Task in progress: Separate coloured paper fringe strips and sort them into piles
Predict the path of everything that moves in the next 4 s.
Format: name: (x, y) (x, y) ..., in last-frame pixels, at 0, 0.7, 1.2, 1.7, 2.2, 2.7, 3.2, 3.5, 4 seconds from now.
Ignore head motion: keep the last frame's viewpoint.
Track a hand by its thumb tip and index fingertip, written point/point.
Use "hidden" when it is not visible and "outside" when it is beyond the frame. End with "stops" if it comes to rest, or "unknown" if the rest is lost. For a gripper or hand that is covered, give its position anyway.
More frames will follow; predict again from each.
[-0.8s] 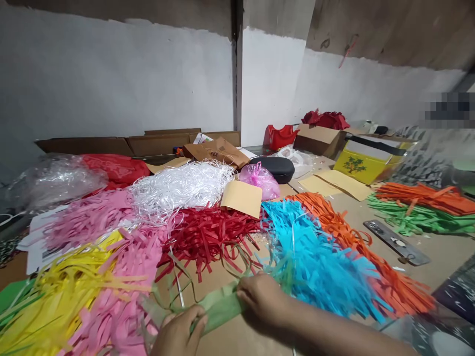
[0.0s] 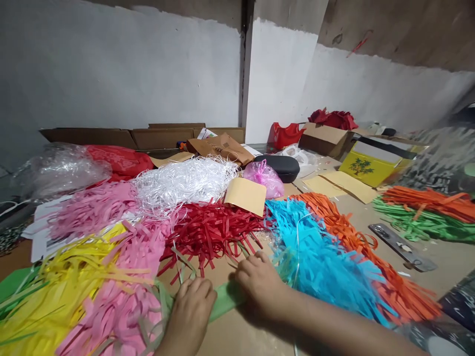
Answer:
green paper fringe strip: (224, 300) (226, 288) (224, 289) stops
left hand: (204, 295)/(213, 302) (210, 305)/(214, 302) (208, 292)/(208, 303) (206, 291)/(205, 296) (212, 293)/(215, 292) (202, 295)/(204, 293) (201, 291)/(209, 290) (212, 294)/(218, 293) (208, 288)/(210, 291)
right hand: (241, 290)/(237, 283) (248, 285)/(242, 281) (240, 275)/(240, 277) (241, 276)/(241, 276) (237, 279)/(236, 275) (239, 279)/(241, 277) (240, 277)/(240, 274) (236, 279)/(236, 280) (234, 280)/(237, 278)

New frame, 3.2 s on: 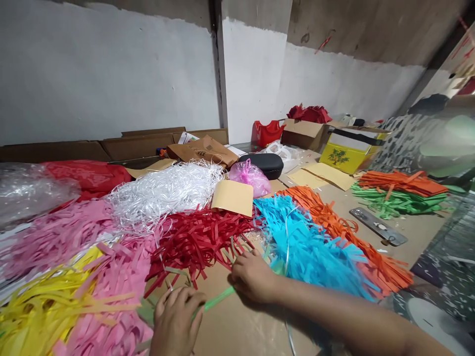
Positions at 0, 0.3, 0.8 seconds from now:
left hand: (195, 307)/(203, 305) (206, 308)/(212, 306) (201, 303)/(204, 305)

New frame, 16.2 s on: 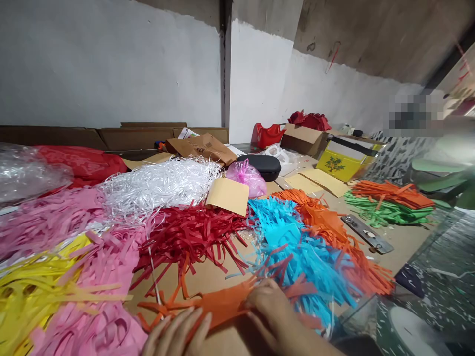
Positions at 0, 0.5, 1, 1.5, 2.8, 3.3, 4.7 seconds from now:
orange paper fringe strip: (225, 305) (220, 316) (217, 320) (221, 318) (217, 307) (217, 301) (218, 314)
right hand: (250, 311)/(243, 315) (238, 338)/(234, 342) (236, 299)/(233, 301) (242, 293)/(239, 291) (237, 294)/(239, 292) (231, 299)/(232, 294) (239, 298)/(242, 301)

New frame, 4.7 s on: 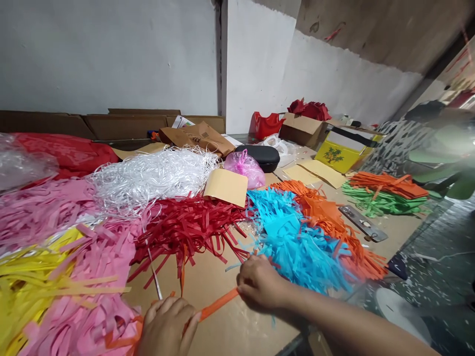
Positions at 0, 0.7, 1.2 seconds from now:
orange paper fringe strip: (218, 304) (218, 304) (209, 307)
left hand: (196, 312)/(194, 322) (206, 308)/(208, 315) (203, 308)/(209, 317)
right hand: (239, 288)/(242, 291) (229, 295)/(233, 294) (213, 305)/(217, 299)

